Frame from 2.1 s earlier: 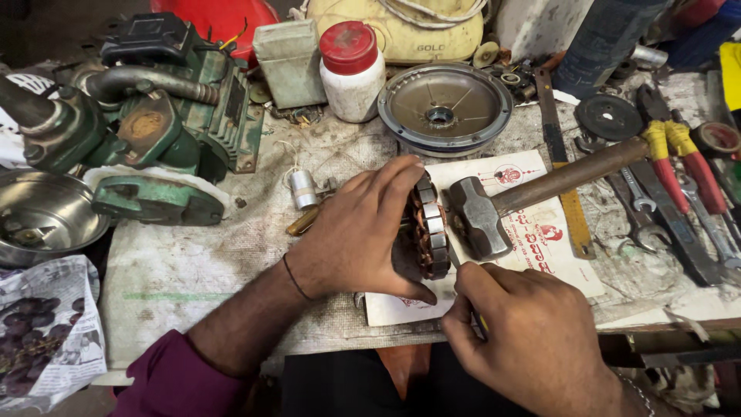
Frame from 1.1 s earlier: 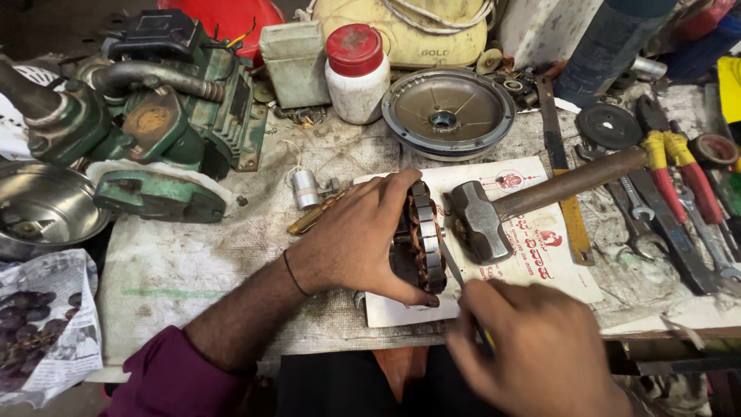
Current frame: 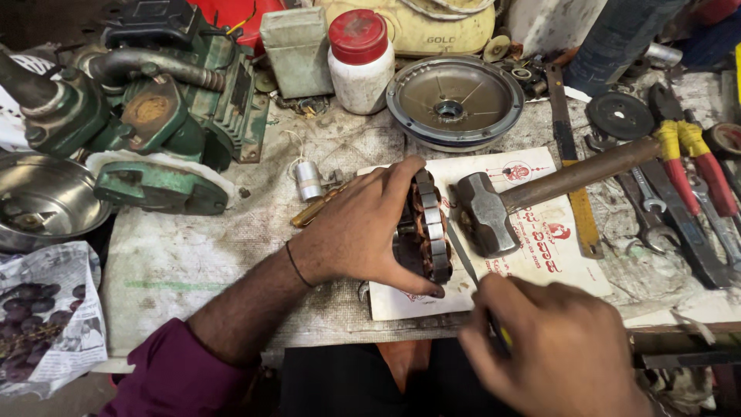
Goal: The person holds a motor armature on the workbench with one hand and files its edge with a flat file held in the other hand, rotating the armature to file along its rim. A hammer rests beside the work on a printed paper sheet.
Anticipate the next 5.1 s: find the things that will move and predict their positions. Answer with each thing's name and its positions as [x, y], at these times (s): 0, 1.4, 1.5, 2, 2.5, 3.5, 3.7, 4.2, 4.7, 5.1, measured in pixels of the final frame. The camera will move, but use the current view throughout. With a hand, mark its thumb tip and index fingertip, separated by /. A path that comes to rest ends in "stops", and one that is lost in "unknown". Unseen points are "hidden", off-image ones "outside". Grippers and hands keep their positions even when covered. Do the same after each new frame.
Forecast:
flat file with yellow-black handle: [476, 281] [477, 279] [471, 273] [474, 285] [477, 279] [467, 267] [474, 280] [474, 275] [469, 265] [468, 262]
left hand: [433, 292]/[419, 157] [433, 277]/[426, 154] [433, 281]/[423, 153] [437, 295]/[419, 160] [437, 288]/[420, 155] [436, 288]/[417, 158] [435, 288]/[416, 160] [437, 285]/[416, 158] stops
right hand: [470, 322]/[493, 311] [475, 312]/[493, 301] [472, 314]/[491, 301] [473, 322]/[492, 310] [478, 324]/[499, 311] [466, 312]/[490, 305] [465, 316]/[486, 303] [471, 315]/[490, 300] [472, 307]/[490, 299] [464, 301]/[490, 291]

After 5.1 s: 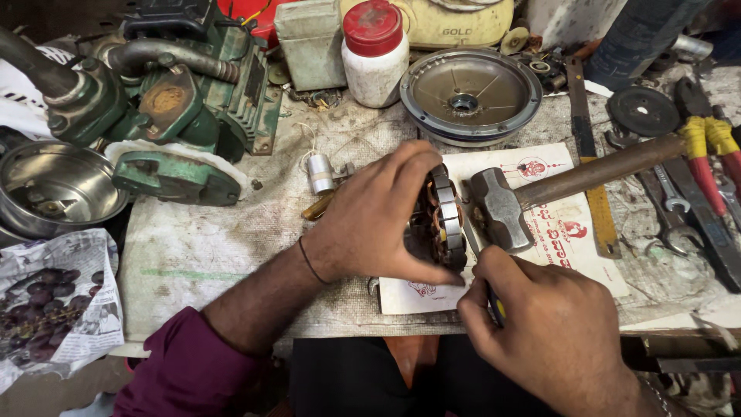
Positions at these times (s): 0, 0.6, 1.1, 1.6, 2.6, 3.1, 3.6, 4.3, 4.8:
flat file with yellow-black handle: [478, 257] [489, 279] [482, 270] [478, 260] [480, 270] [480, 262] [474, 256] [479, 275] [479, 276]
left hand: [450, 277]/[437, 155] [447, 293]/[436, 163] [444, 290]/[434, 155] [445, 286]/[434, 152] [441, 278]/[436, 145] [446, 283]/[436, 150] [445, 284]/[435, 150] [451, 288]/[436, 144] [449, 290]/[438, 146]
right hand: [473, 296]/[499, 287] [484, 314]/[506, 301] [477, 316]/[500, 304] [478, 312]/[502, 301] [473, 303]/[496, 299] [471, 318]/[497, 307] [471, 318]/[497, 305] [474, 325]/[499, 312] [470, 320]/[494, 304]

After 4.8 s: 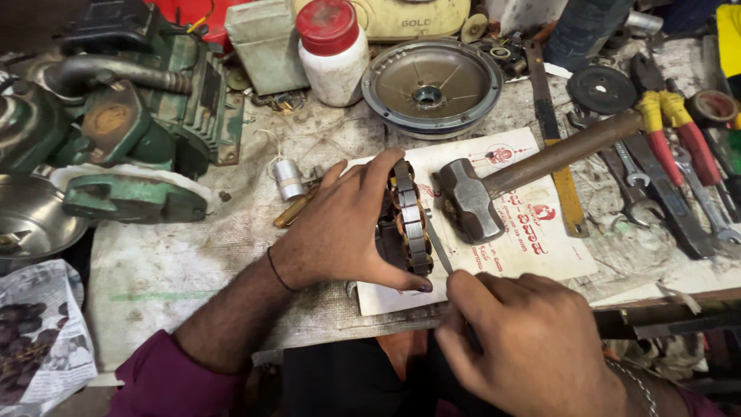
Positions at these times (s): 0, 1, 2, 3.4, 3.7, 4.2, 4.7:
flat file with yellow-black handle: [449, 272] [447, 262] [451, 259] [444, 251] [444, 242] [445, 252] [441, 253]
right hand: [444, 316]/[464, 299] [443, 306]/[460, 289] [449, 300]/[470, 287] [443, 298]/[464, 289] [438, 291]/[459, 275] [449, 309]/[471, 297] [448, 316]/[468, 302]

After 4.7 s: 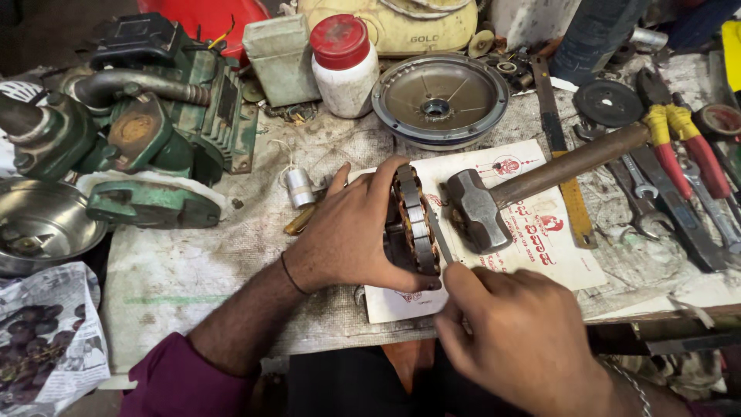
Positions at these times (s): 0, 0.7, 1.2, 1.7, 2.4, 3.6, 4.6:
flat file with yellow-black handle: [449, 261] [449, 258] [457, 279] [459, 275] [455, 263] [452, 271] [451, 261]
right hand: [455, 324]/[476, 310] [449, 309]/[467, 292] [455, 325]/[474, 307] [453, 324]/[476, 309] [450, 314]/[473, 301] [457, 325]/[474, 304] [447, 308]/[471, 297]

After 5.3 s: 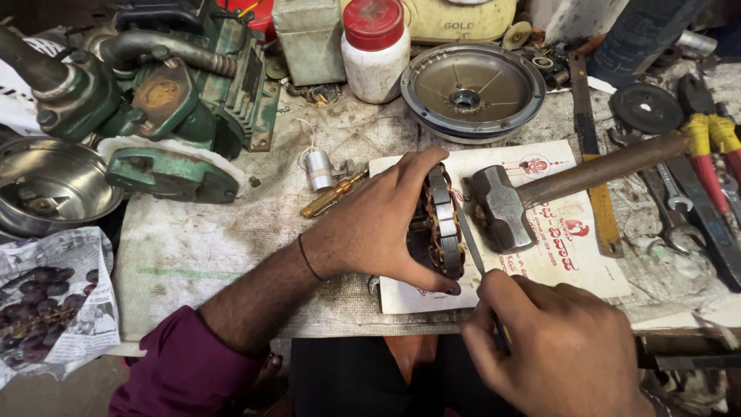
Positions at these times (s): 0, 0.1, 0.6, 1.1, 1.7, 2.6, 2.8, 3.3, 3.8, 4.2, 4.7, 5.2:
flat file with yellow-black handle: [480, 270] [477, 257] [481, 262] [477, 245] [475, 263] [482, 264] [482, 264] [478, 258] [471, 252] [479, 268] [493, 266] [480, 275]
left hand: [445, 290]/[439, 146] [446, 288]/[440, 147] [447, 289]/[441, 145] [453, 285]/[446, 130] [437, 275]/[424, 134] [447, 280]/[430, 136] [445, 280]/[431, 139] [448, 280]/[431, 137] [446, 284]/[434, 140] [445, 286]/[428, 142] [445, 282]/[429, 154] [447, 280]/[437, 145]
right hand: [472, 307]/[494, 298] [471, 303]/[493, 295] [471, 302]/[495, 298] [464, 288]/[489, 278] [477, 311]/[495, 298] [473, 305]/[492, 290] [478, 302]/[494, 291] [473, 304]/[495, 293] [467, 305]/[488, 288] [474, 312]/[492, 296] [493, 317]/[515, 304] [473, 321]/[494, 305]

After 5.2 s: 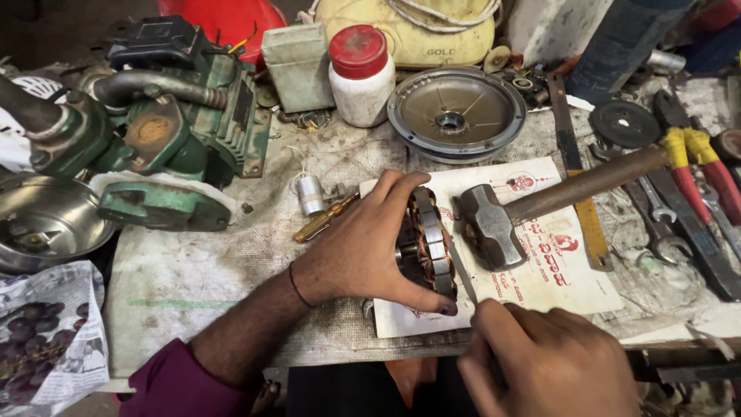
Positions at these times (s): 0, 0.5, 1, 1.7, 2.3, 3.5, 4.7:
flat file with yellow-black handle: [475, 300] [474, 287] [469, 282] [466, 276] [474, 301] [490, 272] [477, 292]
right hand: [470, 348]/[491, 331] [475, 335]/[495, 322] [470, 335]/[491, 320] [467, 328]/[486, 318] [470, 354]/[492, 337] [481, 318]/[503, 306] [473, 340]/[495, 323]

